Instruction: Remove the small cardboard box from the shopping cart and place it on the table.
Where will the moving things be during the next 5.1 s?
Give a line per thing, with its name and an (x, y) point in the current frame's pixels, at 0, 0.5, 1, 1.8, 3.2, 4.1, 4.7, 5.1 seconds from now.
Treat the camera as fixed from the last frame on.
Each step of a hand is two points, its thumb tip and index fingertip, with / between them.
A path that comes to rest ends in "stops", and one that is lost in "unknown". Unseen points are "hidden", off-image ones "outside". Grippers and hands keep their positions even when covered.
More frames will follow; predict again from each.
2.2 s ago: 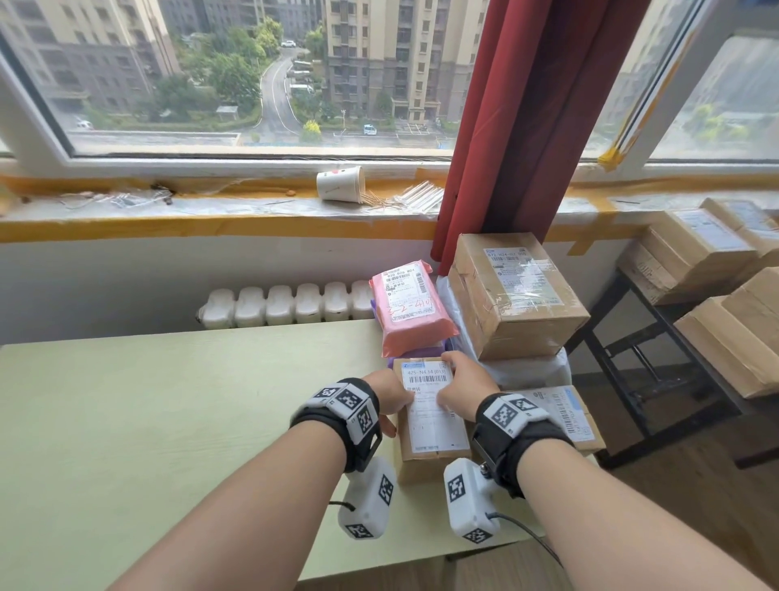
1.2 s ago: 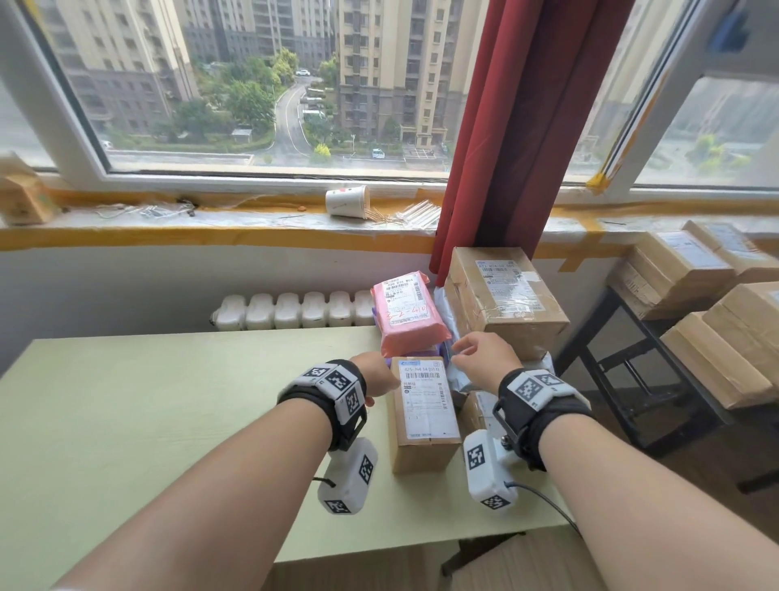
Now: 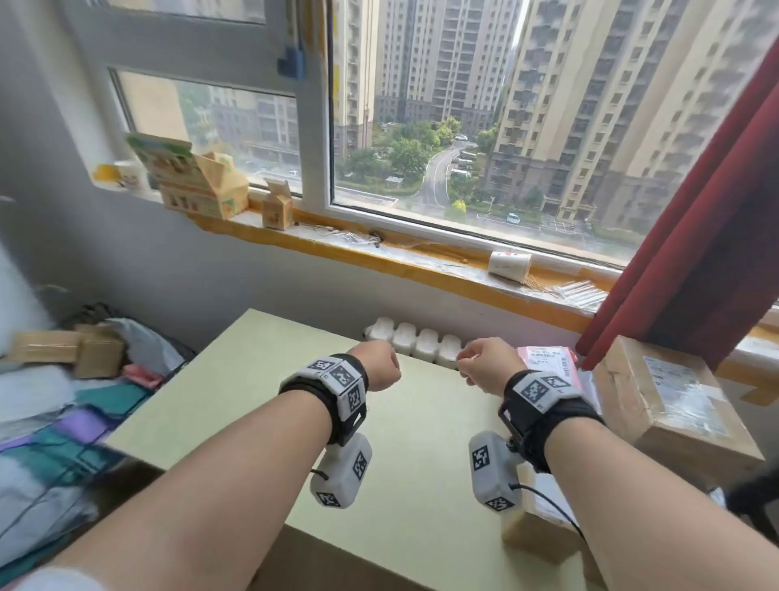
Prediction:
small taped cardboard box with wrinkled label: (45, 347) (45, 347) (45, 347) (45, 347) (40, 345) (61, 348) (75, 322) (77, 303)
left hand: (393, 370)/(397, 377) (212, 356)/(223, 361) outside outside outside (18, 331)/(1, 349) outside/(6, 294) (14, 277)/(15, 276)
right hand: (461, 361)/(454, 368) (283, 333)/(282, 346) (61, 362)/(64, 375) outside (34, 316)/(35, 321) (62, 331)/(68, 329) (55, 314)/(79, 280) (77, 294)/(75, 259)

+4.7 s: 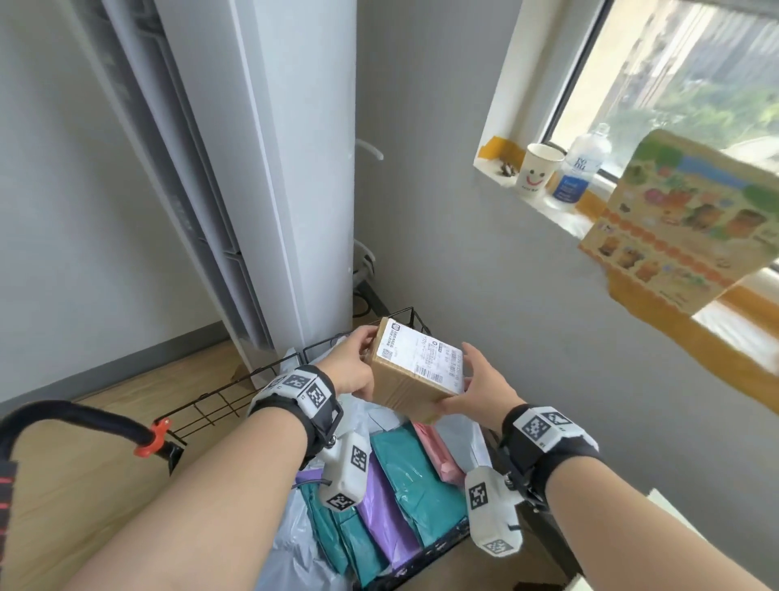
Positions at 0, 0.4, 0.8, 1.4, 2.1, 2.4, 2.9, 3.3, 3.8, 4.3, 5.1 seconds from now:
small taped cardboard box with wrinkled label: (415, 369) (451, 388) (419, 379) (473, 423) outside hidden hidden hidden hidden hidden hidden
left hand: (370, 394)/(381, 330) (446, 394)/(425, 354) (412, 377)/(391, 360) (465, 428)/(463, 443) outside unknown
right hand: (433, 410)/(459, 344) (495, 431)/(498, 349) (482, 386)/(462, 308) (487, 401)/(500, 388) outside unknown

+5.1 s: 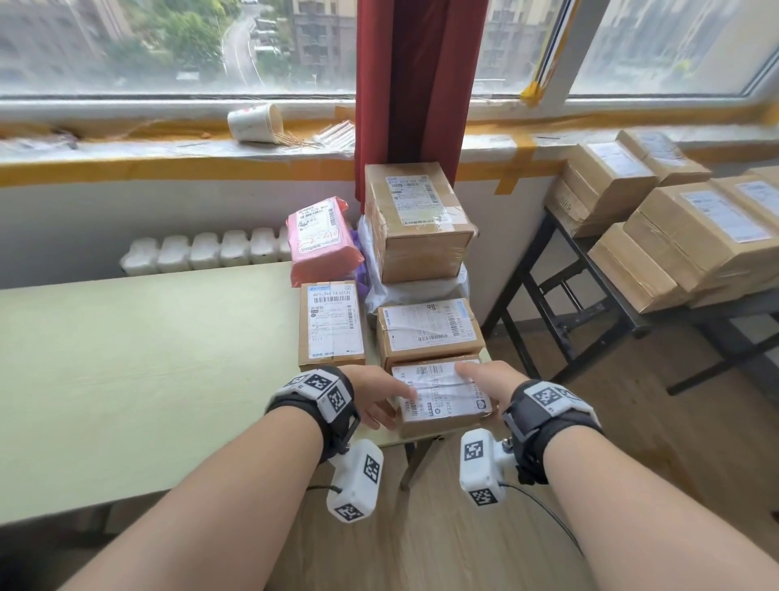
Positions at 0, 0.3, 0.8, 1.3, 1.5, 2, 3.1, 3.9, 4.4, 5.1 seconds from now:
left hand: (416, 398)/(402, 401) (415, 398)/(400, 400) (408, 387)/(383, 385) (357, 364)/(347, 369) (293, 349)/(297, 356) (80, 383)/(97, 385) outside outside outside outside
right hand: (450, 365)/(458, 378) (461, 364)/(467, 379) (473, 356)/(490, 367) (467, 304)/(465, 315) (414, 297)/(411, 306) (236, 308)/(234, 314) outside outside outside outside

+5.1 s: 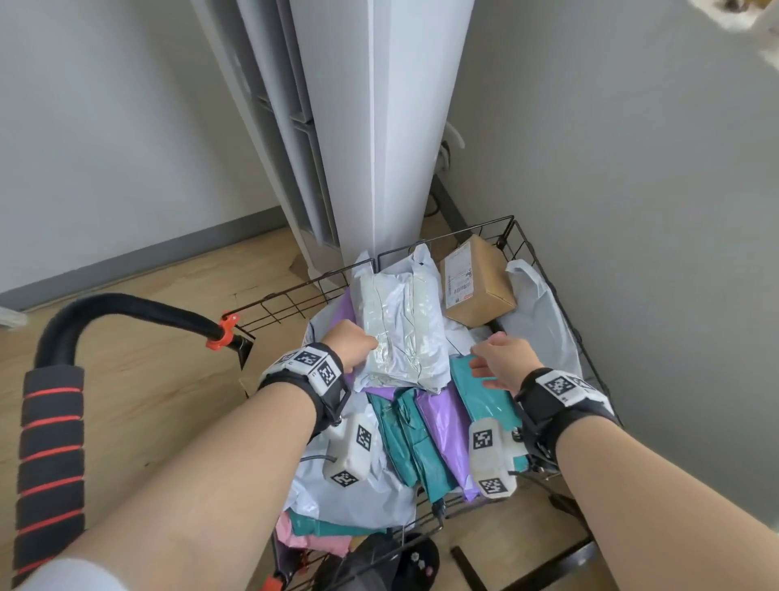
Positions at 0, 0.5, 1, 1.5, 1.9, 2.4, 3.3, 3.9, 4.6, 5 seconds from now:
small cardboard box with red-marked label: (476, 281) (476, 282) (477, 286) (477, 291) (476, 302) (541, 361) (731, 448) outside outside outside
left hand: (373, 343)/(365, 349) (385, 316)/(354, 305) (388, 315)/(352, 307) (393, 314)/(357, 304) (427, 313)/(387, 274) (548, 424)/(584, 299) outside/(770, 568) unknown
right hand: (478, 352)/(478, 355) (465, 306)/(474, 311) (467, 286)/(509, 296) (473, 291)/(513, 299) (490, 319)/(533, 298) (615, 441)/(617, 340) outside unknown

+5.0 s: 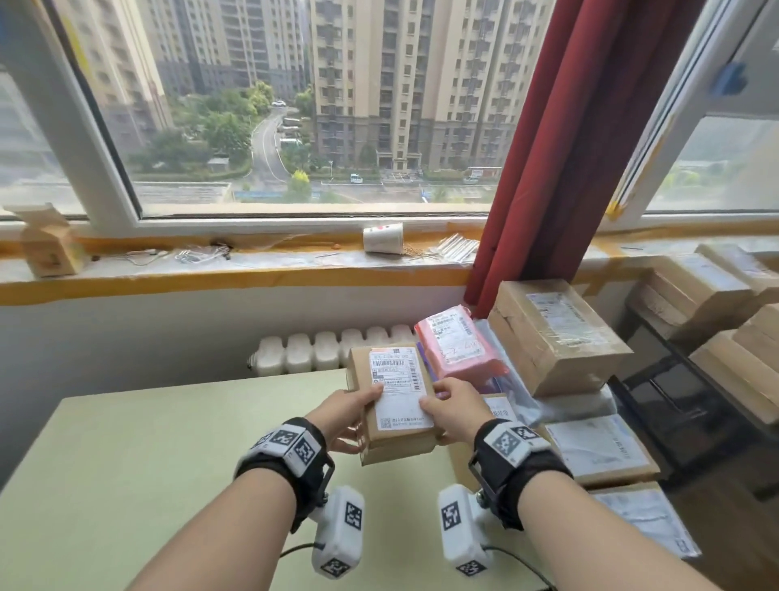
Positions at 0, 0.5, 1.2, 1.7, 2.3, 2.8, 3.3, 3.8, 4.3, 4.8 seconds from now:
small cardboard box with red-marked label: (392, 402) (391, 376) (398, 373) stops
left hand: (381, 385)/(383, 408) (384, 367)/(386, 368) (390, 373)/(383, 371) (375, 374)/(351, 373) (299, 425)/(292, 432) (129, 495)/(133, 494) outside outside outside outside
right hand: (419, 397)/(423, 389) (404, 378)/(404, 359) (407, 371)/(406, 362) (417, 379)/(412, 367) (346, 418)/(341, 405) (210, 472)/(207, 455) outside outside outside outside

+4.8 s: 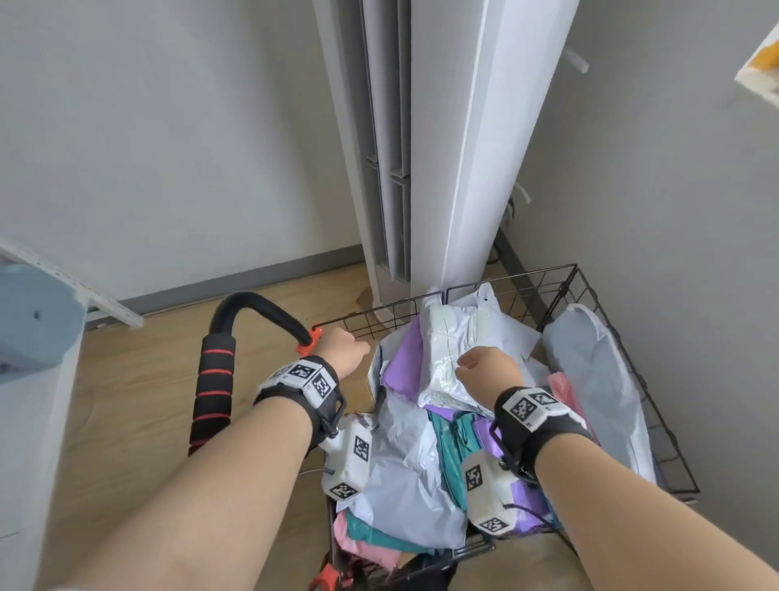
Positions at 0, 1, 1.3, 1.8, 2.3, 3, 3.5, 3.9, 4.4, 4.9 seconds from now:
small cardboard box with blue-marked label: hidden (352, 364) (352, 365) (353, 351) (389, 303) (440, 258) (639, 444) outside hidden hidden
left hand: (366, 349)/(354, 358) (373, 372)/(328, 362) (372, 379)/(328, 360) (370, 360)/(323, 336) (389, 296)/(379, 309) (408, 268)/(427, 277) (632, 385)/(624, 433) outside unknown
right hand: (459, 369)/(456, 362) (388, 382)/(374, 383) (390, 382)/(377, 384) (413, 354)/(400, 347) (436, 298)/(444, 303) (497, 236)/(467, 282) (713, 435)/(631, 453) outside unknown

